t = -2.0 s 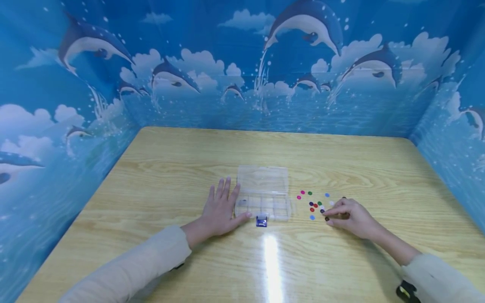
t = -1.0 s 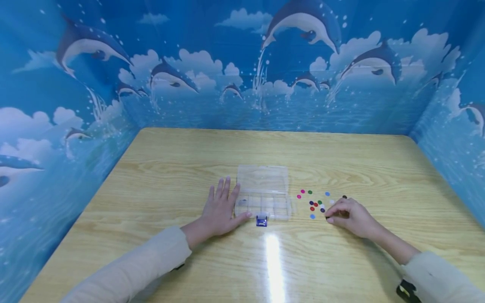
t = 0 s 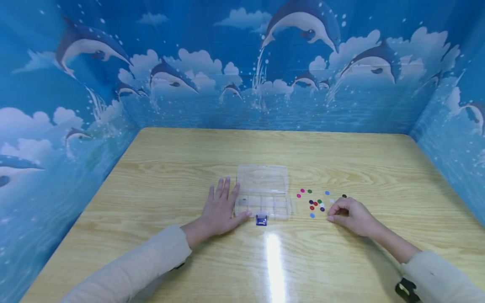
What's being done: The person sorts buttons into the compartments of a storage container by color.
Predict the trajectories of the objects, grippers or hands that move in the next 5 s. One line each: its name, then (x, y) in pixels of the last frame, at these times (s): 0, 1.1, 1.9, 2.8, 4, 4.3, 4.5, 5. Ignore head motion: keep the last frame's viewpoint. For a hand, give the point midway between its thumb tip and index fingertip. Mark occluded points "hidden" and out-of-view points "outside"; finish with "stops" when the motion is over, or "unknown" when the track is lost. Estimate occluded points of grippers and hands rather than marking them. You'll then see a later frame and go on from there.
dark brown button: hidden (320, 210) (308, 204) (288, 199) (273, 196) (267, 194) (263, 193) (259, 194)
right hand: (328, 218) (321, 208) (309, 202) (289, 197) (274, 194) (269, 192) (264, 191) (259, 191)

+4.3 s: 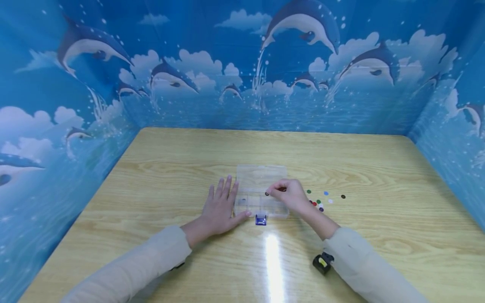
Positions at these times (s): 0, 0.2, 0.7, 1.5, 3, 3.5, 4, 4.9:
dark brown button: (267, 194) (263, 193) (259, 194) (256, 199) stops
right hand: (268, 192) (264, 191) (259, 191) (256, 195) (285, 191) (291, 192) (298, 193) (313, 194)

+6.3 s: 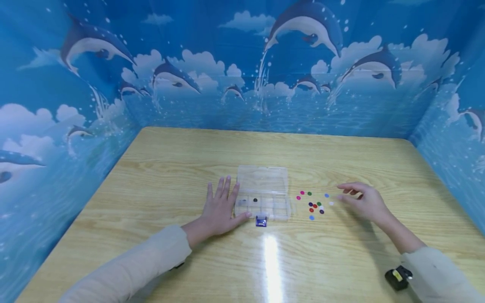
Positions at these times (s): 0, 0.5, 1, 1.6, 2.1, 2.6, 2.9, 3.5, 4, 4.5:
right hand: (339, 191) (345, 190) (343, 192) (342, 195) (342, 197) (343, 198) (345, 199) (345, 198) (343, 195) (339, 193)

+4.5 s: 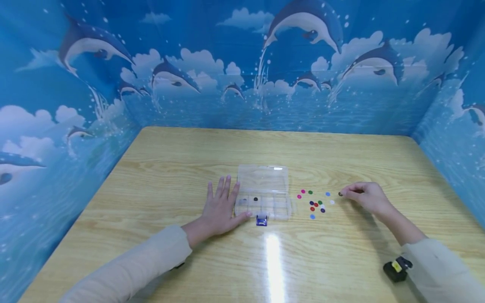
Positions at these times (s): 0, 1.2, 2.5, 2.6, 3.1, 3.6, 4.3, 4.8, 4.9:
dark brown button: (340, 194) (318, 193) (291, 192) (289, 192) (281, 192) (271, 192) (259, 194) (258, 199) (258, 198)
right hand: (340, 191) (319, 189) (293, 190) (291, 190) (282, 190) (273, 190) (260, 192) (257, 196) (257, 197)

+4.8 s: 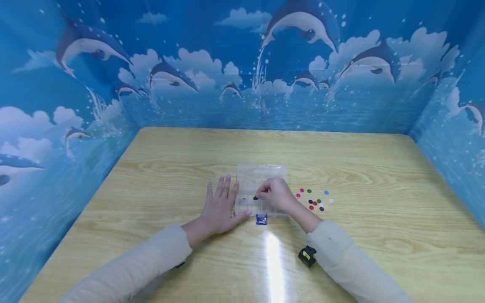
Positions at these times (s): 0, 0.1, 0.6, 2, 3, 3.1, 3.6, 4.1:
right hand: (256, 196) (256, 196) (261, 190) (290, 188) (297, 193) stops

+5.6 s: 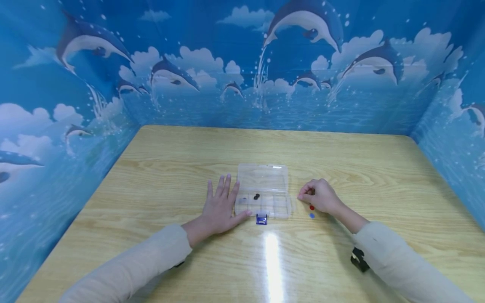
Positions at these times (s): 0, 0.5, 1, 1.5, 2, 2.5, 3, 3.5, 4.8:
pink button: (300, 195) (299, 196) (299, 195) (294, 192) (287, 191) (279, 192) (273, 193) (271, 194) (270, 198)
right hand: (300, 198) (300, 196) (300, 193) (296, 192) (288, 191) (280, 192) (274, 194) stops

